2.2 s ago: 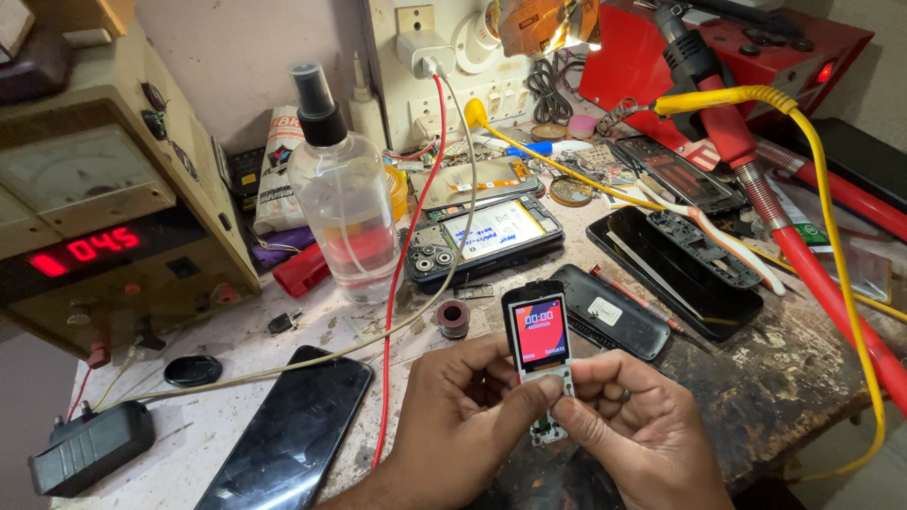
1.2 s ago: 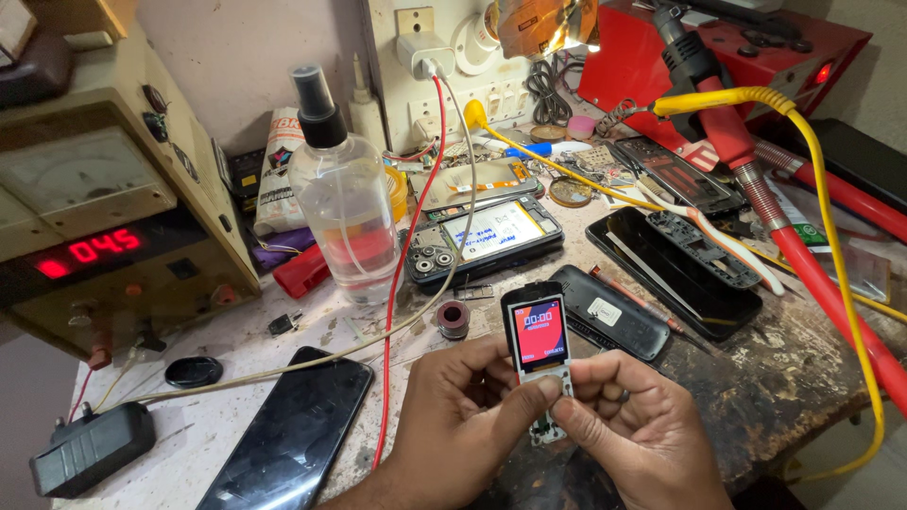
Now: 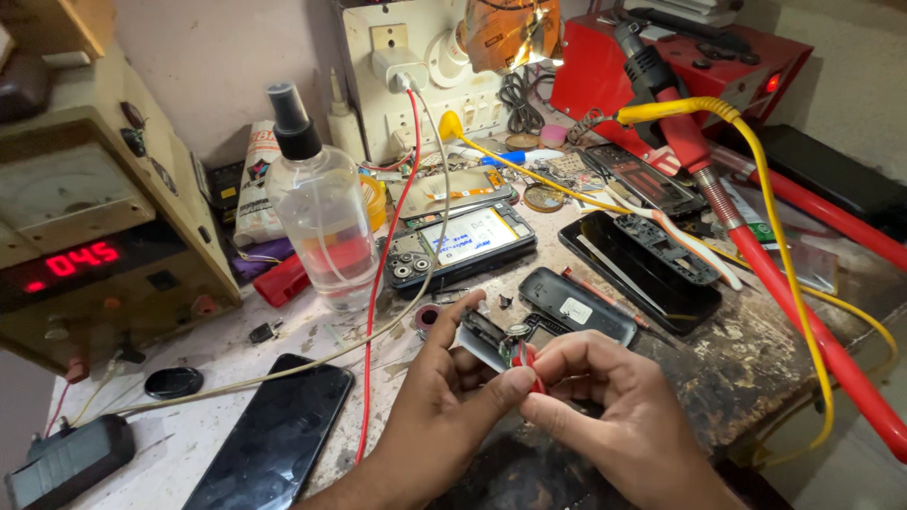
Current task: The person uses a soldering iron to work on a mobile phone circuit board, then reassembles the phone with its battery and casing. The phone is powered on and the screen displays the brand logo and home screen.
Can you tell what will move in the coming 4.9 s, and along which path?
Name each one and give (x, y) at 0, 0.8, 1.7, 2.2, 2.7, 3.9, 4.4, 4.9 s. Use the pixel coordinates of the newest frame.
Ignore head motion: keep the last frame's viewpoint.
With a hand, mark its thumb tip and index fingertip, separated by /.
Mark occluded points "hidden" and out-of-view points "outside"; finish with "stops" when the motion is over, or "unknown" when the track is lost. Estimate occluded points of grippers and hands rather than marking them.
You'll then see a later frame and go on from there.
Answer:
phone circuit board with screen: (496, 348) (503, 357) (523, 372) (524, 373) (525, 378) (527, 382) (526, 388) (534, 403)
red phone battery: (529, 370) (589, 310) stops
yellow SIM card: hidden (501, 366) (527, 387) (532, 395) (538, 403) (536, 371) (529, 369) (542, 387)
left hand: (519, 382)/(479, 298) (483, 338)/(507, 314) (521, 366)/(536, 328) (533, 389)/(542, 336) (530, 390)/(540, 339) (531, 400)/(545, 344) (525, 401)/(540, 346) (530, 414)/(542, 345)
right hand: (538, 406)/(541, 379) (576, 335)/(579, 323) (537, 401)/(585, 412) (541, 399)/(588, 426) (546, 410)/(588, 432) (551, 397)/(561, 373) (546, 393)/(555, 374) (555, 401)/(548, 366)

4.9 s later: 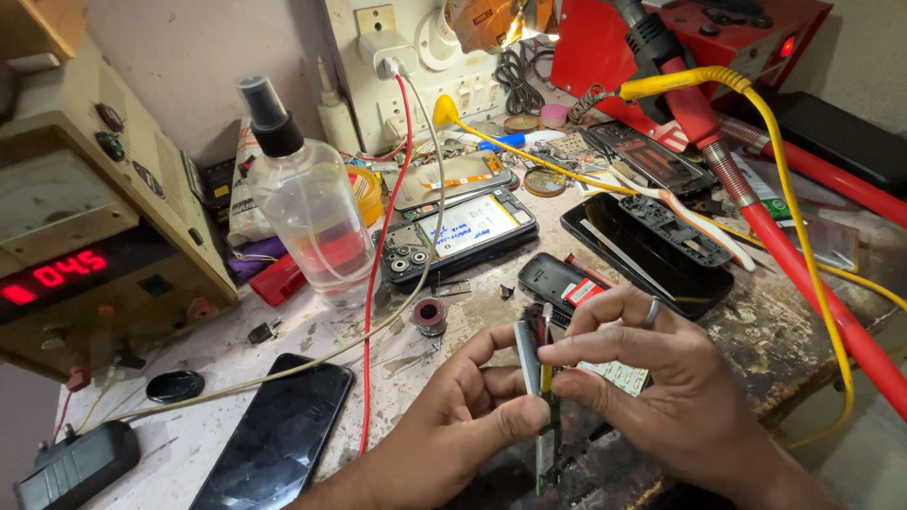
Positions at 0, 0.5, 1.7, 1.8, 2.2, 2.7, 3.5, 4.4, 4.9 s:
phone circuit board with screen: (540, 394) (540, 397) (524, 380) (523, 381) (500, 357) (494, 348) (501, 369) (500, 387) (500, 387)
yellow SIM card: (546, 380) (549, 386) (533, 339) (533, 342) (517, 327) (539, 408) stops
yellow SIM adapter frame: hidden hidden hidden hidden (559, 362) (558, 408) stops
left hand: (535, 406)/(547, 334) (539, 412)/(547, 336) (510, 363)/(548, 337) (511, 365)/(547, 344) (488, 336)/(526, 331) (484, 352)/(495, 371) (487, 353)/(476, 319) (406, 349)/(435, 329) (438, 368)/(459, 349)
right hand: (561, 391)/(553, 356) (554, 374)/(565, 363) (550, 347)/(541, 328) (542, 345)/(534, 328) (549, 340)/(537, 335) (549, 387)/(548, 364) (557, 425)/(558, 407) (493, 468)/(457, 467) (541, 442)/(504, 414)

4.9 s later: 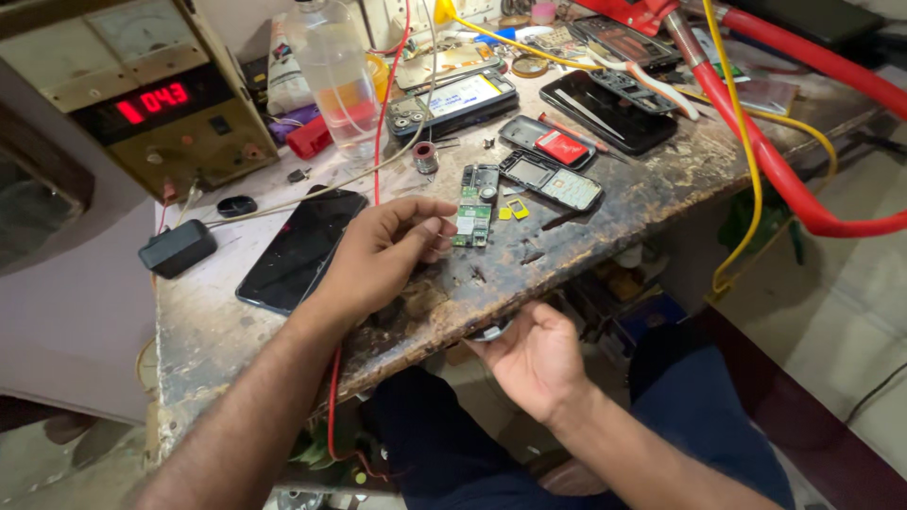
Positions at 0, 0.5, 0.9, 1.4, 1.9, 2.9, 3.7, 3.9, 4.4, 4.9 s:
small white SIM card: hidden hidden hidden hidden (503, 331) hidden (510, 325) (495, 422) (527, 375) (566, 266)
left hand: (436, 223)/(455, 212) (467, 273)/(475, 265) (473, 272)/(480, 264) (471, 271)/(481, 262) (472, 271)/(482, 262) (474, 271)/(484, 263) (476, 271)/(485, 263) (472, 272)/(481, 265) (473, 213)/(455, 198) (511, 257)/(467, 192)
right hand: (527, 300)/(497, 280) (532, 338)/(534, 332) (506, 347)/(506, 334) (502, 358)/(502, 352) (518, 342)/(517, 326) (512, 352)/(512, 342) (529, 332)/(529, 321) (507, 422)/(512, 406) (538, 376)/(547, 368) (578, 283)/(579, 275)

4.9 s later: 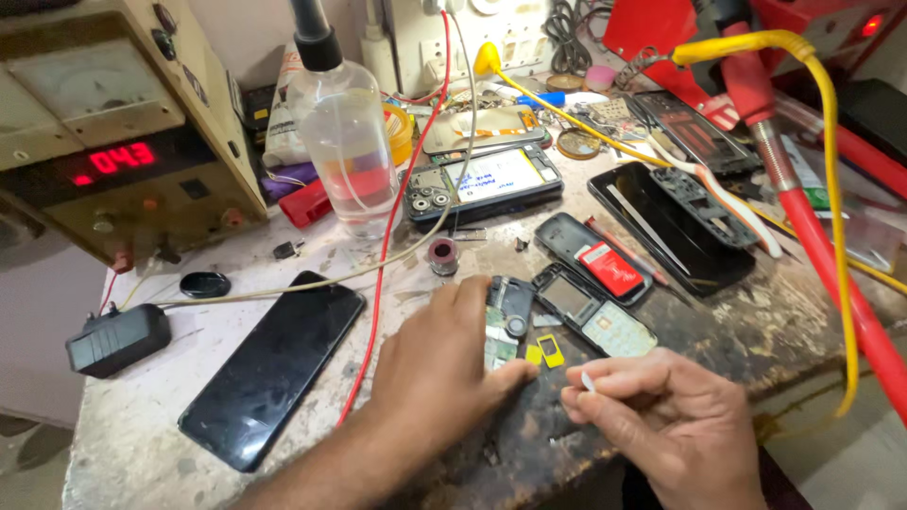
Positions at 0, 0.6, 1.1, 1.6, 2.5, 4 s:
phone circuit board with screen: (505, 323) (507, 326) (535, 301) (542, 300) (541, 306) (547, 314)
small white SIM card: (587, 381) (569, 376) (561, 348) (553, 316) (551, 327) (548, 349)
left hand: (526, 369)/(485, 279) (508, 379)/(489, 309) (534, 289)/(561, 285) (536, 321)/(557, 288) (534, 326)/(553, 287) (532, 341)/(553, 286)
right hand: (598, 404)/(601, 396) (579, 380)/(572, 361) (583, 341)/(574, 324) (570, 323)/(575, 305) (565, 334)/(574, 315) (563, 361)/(560, 331)

